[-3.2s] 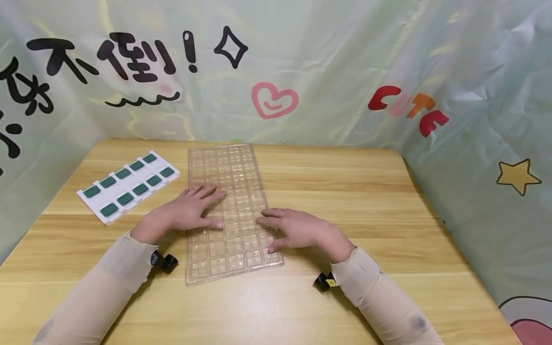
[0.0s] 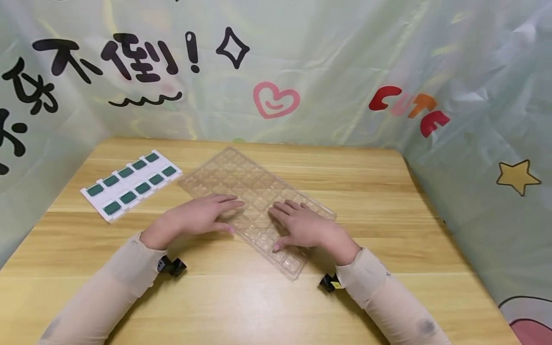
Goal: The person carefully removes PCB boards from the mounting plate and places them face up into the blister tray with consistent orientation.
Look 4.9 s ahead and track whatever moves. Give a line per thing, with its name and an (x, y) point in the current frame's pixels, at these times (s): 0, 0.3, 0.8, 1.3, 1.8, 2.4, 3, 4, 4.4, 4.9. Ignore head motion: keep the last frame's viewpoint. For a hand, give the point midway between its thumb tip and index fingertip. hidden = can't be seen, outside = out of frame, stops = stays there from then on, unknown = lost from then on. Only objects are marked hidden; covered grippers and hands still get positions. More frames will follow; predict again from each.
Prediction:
clear plastic blister tray: (255, 207) (256, 207) (256, 208) (256, 207) (259, 206) (268, 207) (277, 203) (290, 201) (298, 203) (310, 205)
left hand: (244, 218) (239, 210) (236, 206) (235, 207) (240, 205) unknown

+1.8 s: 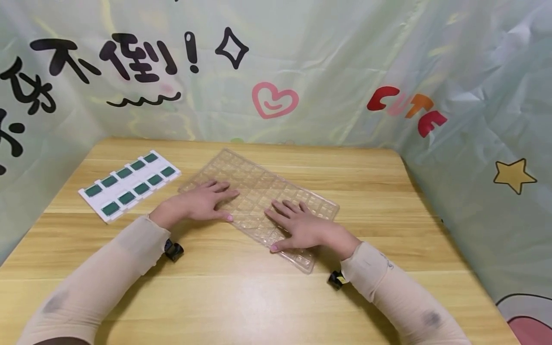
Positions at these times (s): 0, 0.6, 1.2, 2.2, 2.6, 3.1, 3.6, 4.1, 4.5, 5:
clear plastic blister tray: (258, 206) (267, 207) (276, 203) (289, 202) (297, 204) (309, 206) (320, 210) (323, 210) (326, 211) (329, 208)
right hand: (272, 228) (287, 230) (284, 219) (294, 223) (305, 224) (321, 226) (311, 228) (314, 228) (320, 227) (322, 227)

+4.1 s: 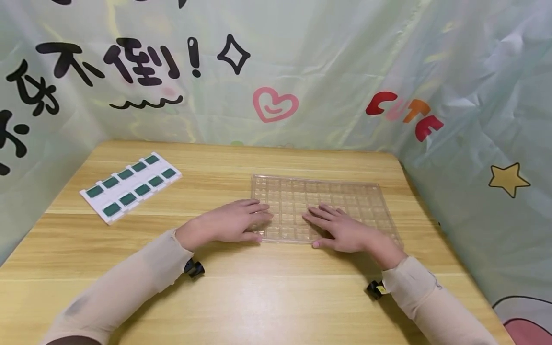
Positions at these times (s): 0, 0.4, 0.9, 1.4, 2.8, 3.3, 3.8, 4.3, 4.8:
clear plastic blister tray: (322, 210) (325, 211) (327, 209) hidden (335, 206) stops
white mounting plate with green PCBs: (131, 188) (131, 188) (131, 188) (131, 188) (130, 186) (131, 186) (134, 186) (140, 186) (150, 189)
small green PCB board: (151, 160) (151, 160) (151, 160) (151, 160) (150, 159) (151, 159) (154, 160) (161, 161) (171, 165)
left hand: (271, 229) (249, 219) (218, 206) (186, 196) (141, 195) (137, 196) (138, 199) (143, 200) (151, 204)

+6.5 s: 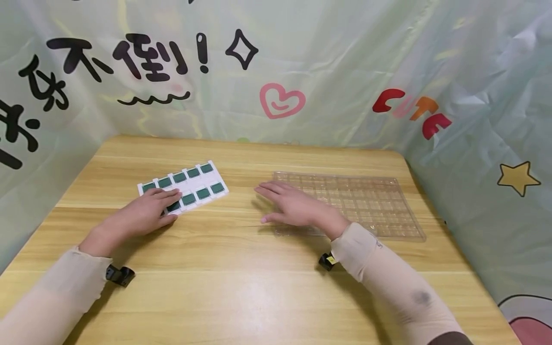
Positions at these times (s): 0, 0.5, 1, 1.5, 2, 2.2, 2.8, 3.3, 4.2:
white mounting plate with green PCBs: (183, 189) (186, 191) (190, 192) (193, 194) (196, 195) (197, 196) (199, 197) (207, 198) (227, 200)
small green PCB board: (206, 169) (210, 170) (214, 172) (218, 174) (222, 176) (223, 177) (225, 178) (233, 180) (256, 185)

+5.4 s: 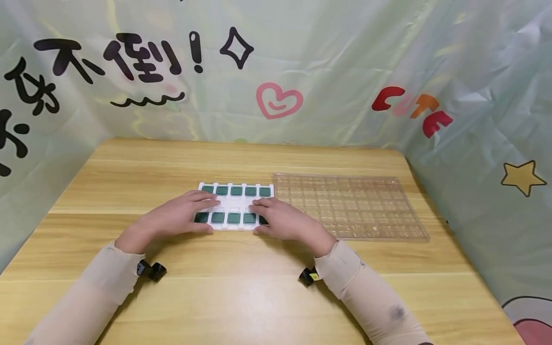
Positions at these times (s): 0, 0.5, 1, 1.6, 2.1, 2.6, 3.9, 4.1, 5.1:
left hand: (219, 216) (206, 199) unknown

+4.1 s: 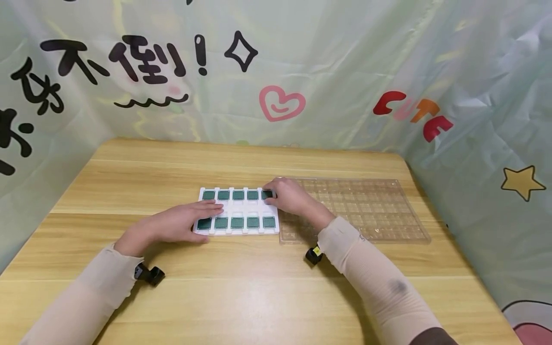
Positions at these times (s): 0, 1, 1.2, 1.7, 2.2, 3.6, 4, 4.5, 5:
small green PCB board: (267, 195) (268, 194) (267, 194) (269, 190) (278, 188) (285, 181) stops
right hand: (267, 195) (268, 196) (267, 196) (270, 193) (277, 189) (286, 181) stops

